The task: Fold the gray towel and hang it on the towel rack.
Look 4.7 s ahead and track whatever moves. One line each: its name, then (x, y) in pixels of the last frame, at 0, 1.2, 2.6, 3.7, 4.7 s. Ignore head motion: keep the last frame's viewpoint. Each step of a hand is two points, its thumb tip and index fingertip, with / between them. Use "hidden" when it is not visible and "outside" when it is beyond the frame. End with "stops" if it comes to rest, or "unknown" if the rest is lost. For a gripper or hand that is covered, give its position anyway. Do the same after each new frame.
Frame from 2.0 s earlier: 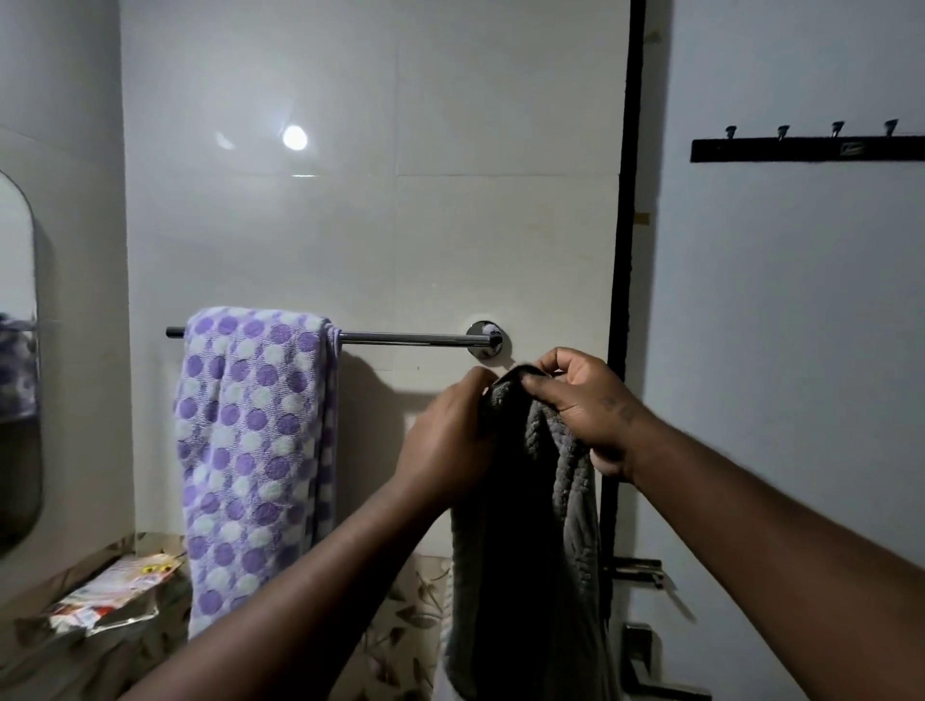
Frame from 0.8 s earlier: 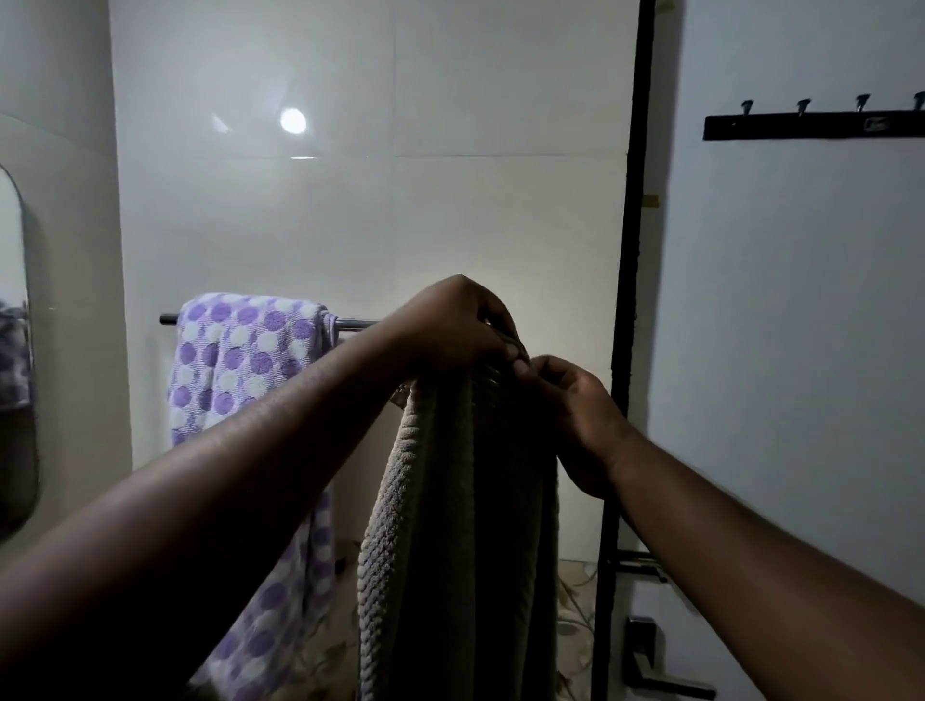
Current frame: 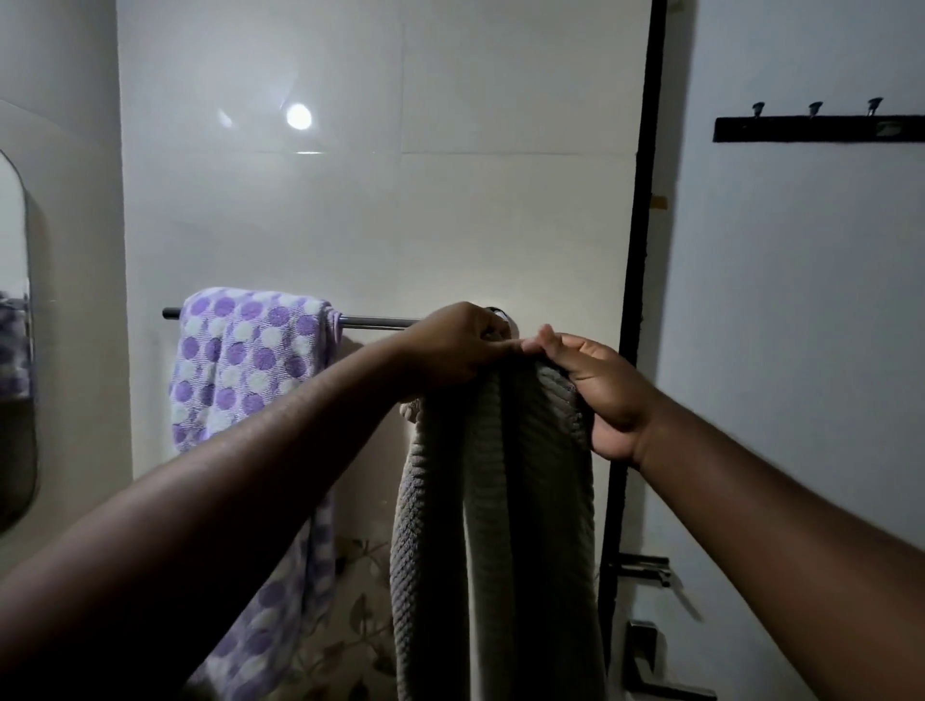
gray ribbed towel: (499, 532) (482, 539) (480, 526) (478, 531) (483, 519)
left hand: (538, 339)/(500, 367) (518, 344)/(503, 347) (485, 345)/(471, 353) (521, 348)/(508, 365) (464, 352)/(446, 372)
right hand: (534, 336)/(511, 350) (538, 373)/(539, 381) (554, 408)/(539, 409) (537, 417)/(531, 417) (554, 441)/(556, 450)

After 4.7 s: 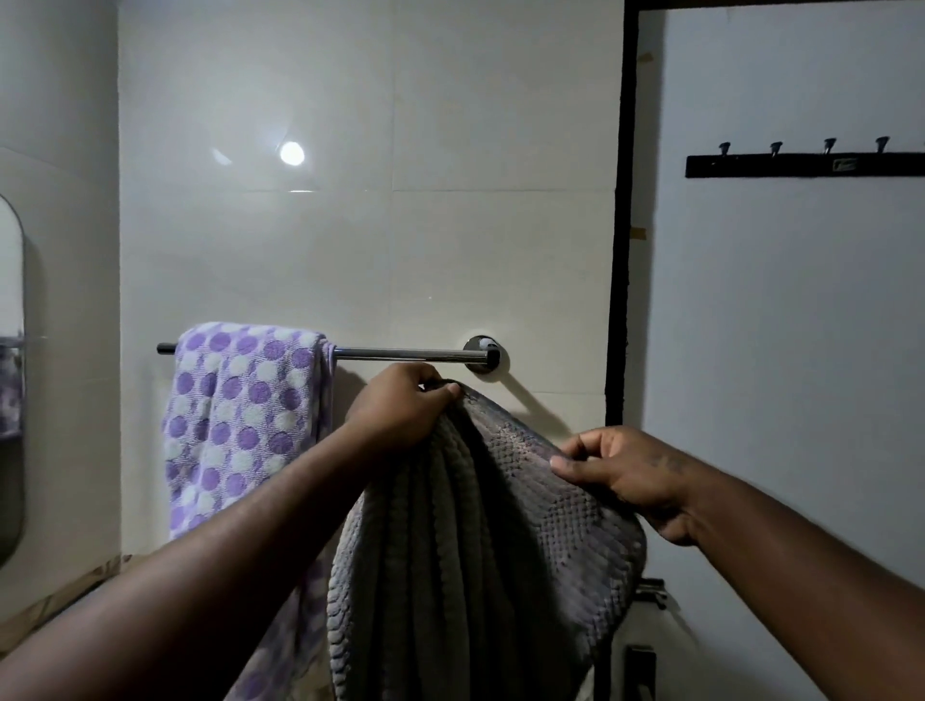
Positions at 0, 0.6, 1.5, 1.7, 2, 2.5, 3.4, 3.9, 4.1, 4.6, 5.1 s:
gray ribbed towel: (480, 549) (450, 584) (565, 578) (565, 587) (567, 619) (580, 647) (600, 597) (572, 594) (543, 596) (508, 585) (519, 598)
left hand: (458, 383)/(440, 402) (508, 385)/(470, 379) (523, 442)/(530, 435) (535, 437)/(530, 441) (557, 463)/(548, 462) (557, 474)/(549, 468) (579, 474)/(575, 478) (522, 471)/(520, 497) (525, 431)/(516, 459) (490, 440)/(477, 455) (521, 463)/(516, 474)
right hand: (547, 469)/(549, 478) (538, 442)/(548, 439) (538, 405)/(554, 412) (549, 423)/(562, 428) (562, 447)/(558, 445) (571, 478)/(555, 456) (613, 415)/(608, 399) (550, 385)/(561, 397) (515, 459)/(536, 471) (508, 435)/(526, 431) (509, 511)/(485, 471)

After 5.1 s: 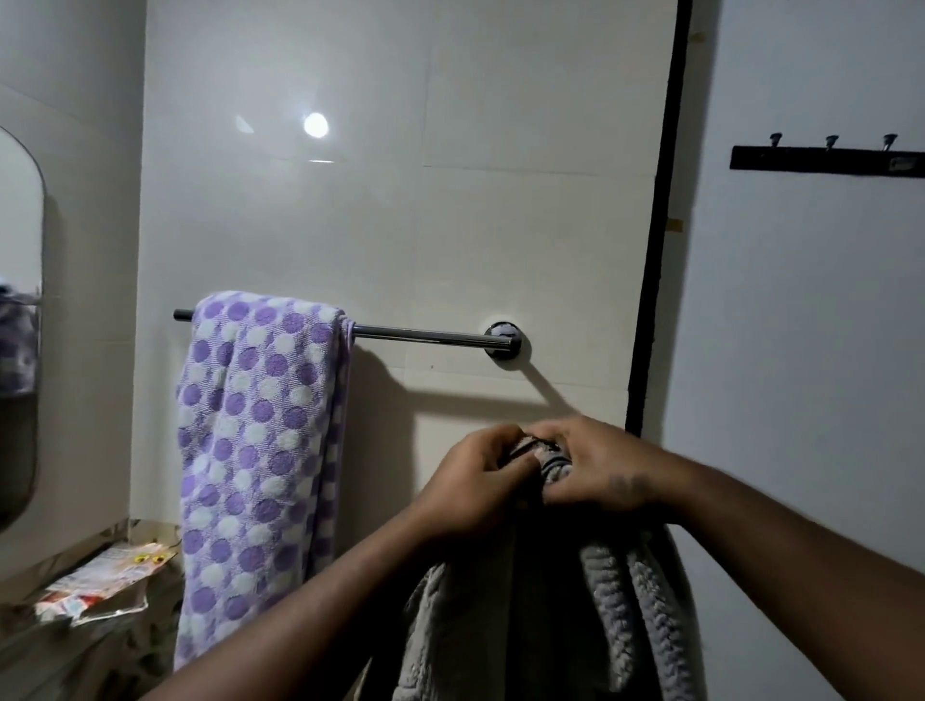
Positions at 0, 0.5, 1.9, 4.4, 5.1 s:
gray ribbed towel: (538, 593) (533, 590) (630, 561) (492, 579) (515, 573)
left hand: (545, 454)/(538, 465) (542, 441)/(533, 456) (570, 626)/(568, 549) unknown
right hand: (531, 503)/(507, 459) (534, 499)/(503, 422) (579, 377)/(602, 389) (753, 383)/(757, 378) (511, 389)/(528, 383)

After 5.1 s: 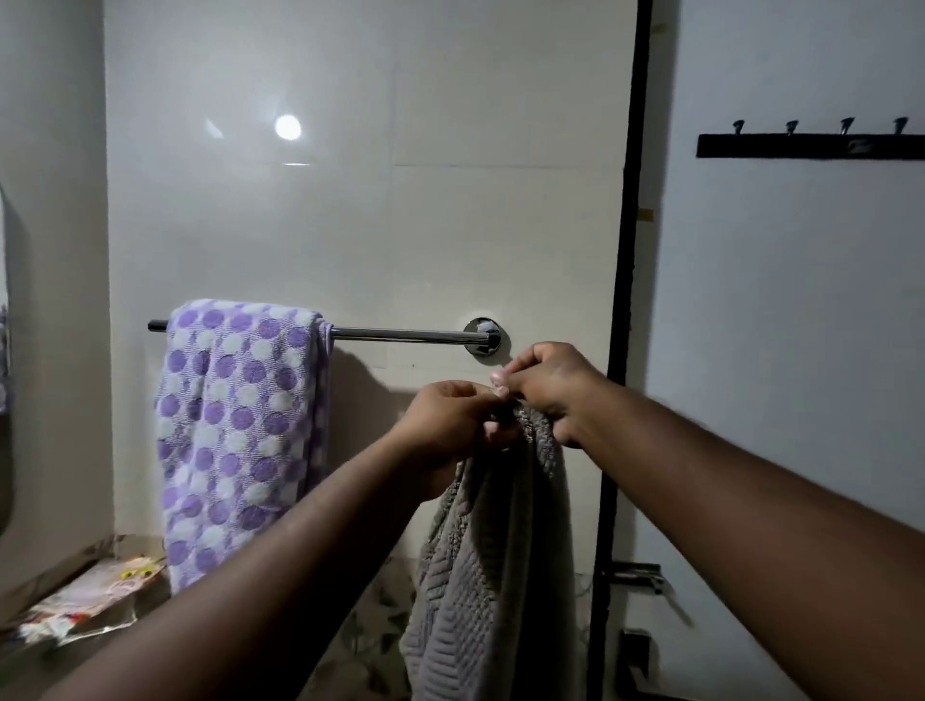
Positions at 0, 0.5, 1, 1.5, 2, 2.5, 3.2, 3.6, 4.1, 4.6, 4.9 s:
gray ribbed towel: (499, 564) (531, 578) (523, 589) (505, 613) (517, 602) (529, 558) (533, 560) (546, 546) (487, 515) (491, 555) (518, 578)
left hand: (508, 403)/(506, 410) (522, 441)/(512, 434) (541, 442)/(527, 430) (531, 414)/(505, 410) (510, 402)/(510, 436) (455, 608)/(455, 603) (378, 551)/(381, 509) (403, 519)/(408, 491) unknown
right hand: (489, 383)/(506, 376) (537, 426)/(541, 402) (536, 415)/(535, 401) (540, 431)/(531, 387) (532, 405)/(529, 370) (573, 355)/(574, 320) (623, 377)/(629, 342) (654, 365)/(660, 328) (680, 356)/(683, 317) (622, 401)/(624, 369) (539, 377)/(549, 358)

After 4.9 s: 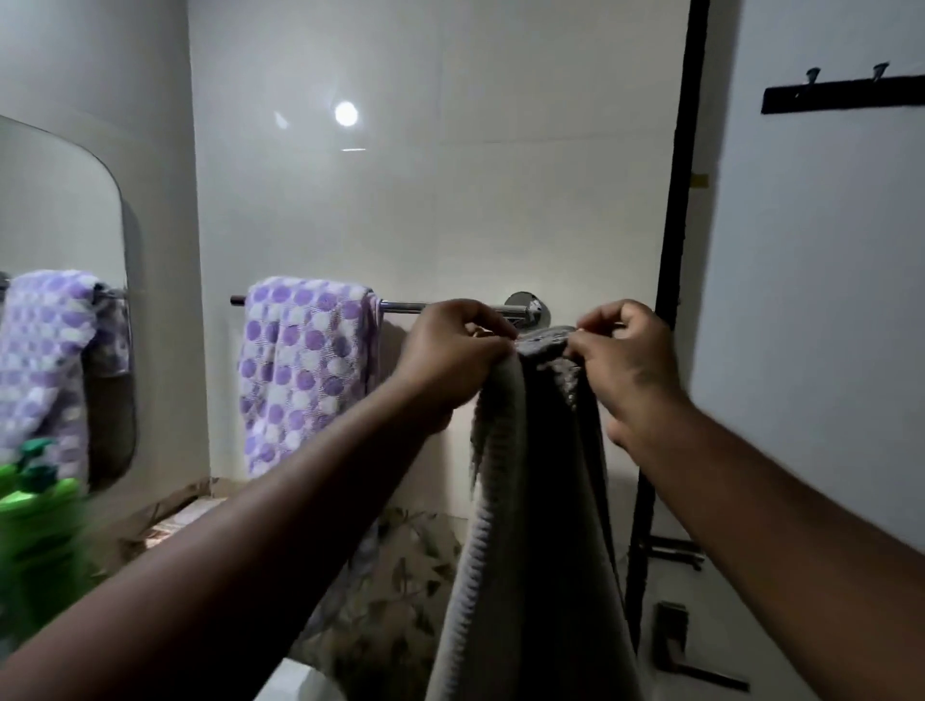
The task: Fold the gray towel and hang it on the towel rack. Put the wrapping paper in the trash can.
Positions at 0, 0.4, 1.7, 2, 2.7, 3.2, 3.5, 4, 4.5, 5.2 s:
gray ribbed towel: (538, 528) (569, 527) (437, 386) (433, 406) (439, 443) (423, 466) (386, 466) stops
left hand: (517, 348)/(518, 340) (587, 317)/(597, 307) (448, 272)/(435, 288) (437, 272)/(430, 290) (445, 279)/(424, 297) (413, 347)/(404, 300) (383, 391)/(365, 338) (246, 489)/(217, 436) (173, 532)/(154, 497) (164, 528)/(119, 536)
right hand: (565, 345)/(576, 327) (562, 366)/(588, 327) (488, 252)/(503, 223) (421, 269)/(438, 272) (400, 309)/(433, 294) (418, 361)/(421, 294) (395, 423)/(406, 347) (277, 504)/(302, 406) (167, 549)/(201, 470) (196, 494)/(233, 509)

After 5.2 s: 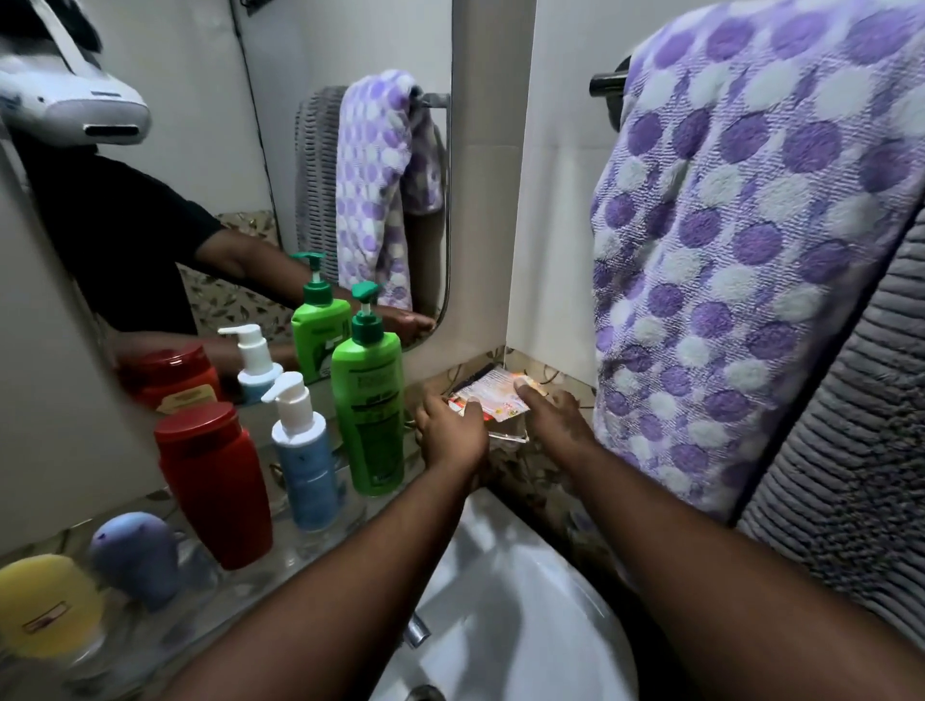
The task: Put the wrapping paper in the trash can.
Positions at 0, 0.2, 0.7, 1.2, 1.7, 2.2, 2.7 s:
bunch of colorful wrappers: (494, 397) (500, 397) (523, 405) (526, 480) outside outside outside
left hand: (470, 401)/(429, 393) (465, 397)/(448, 397) (495, 429)/(472, 414) (484, 519)/(475, 496) outside outside outside
right hand: (507, 376)/(535, 396) (530, 374)/(518, 400) (527, 414)/(526, 415) (517, 487)/(515, 481) outside outside outside

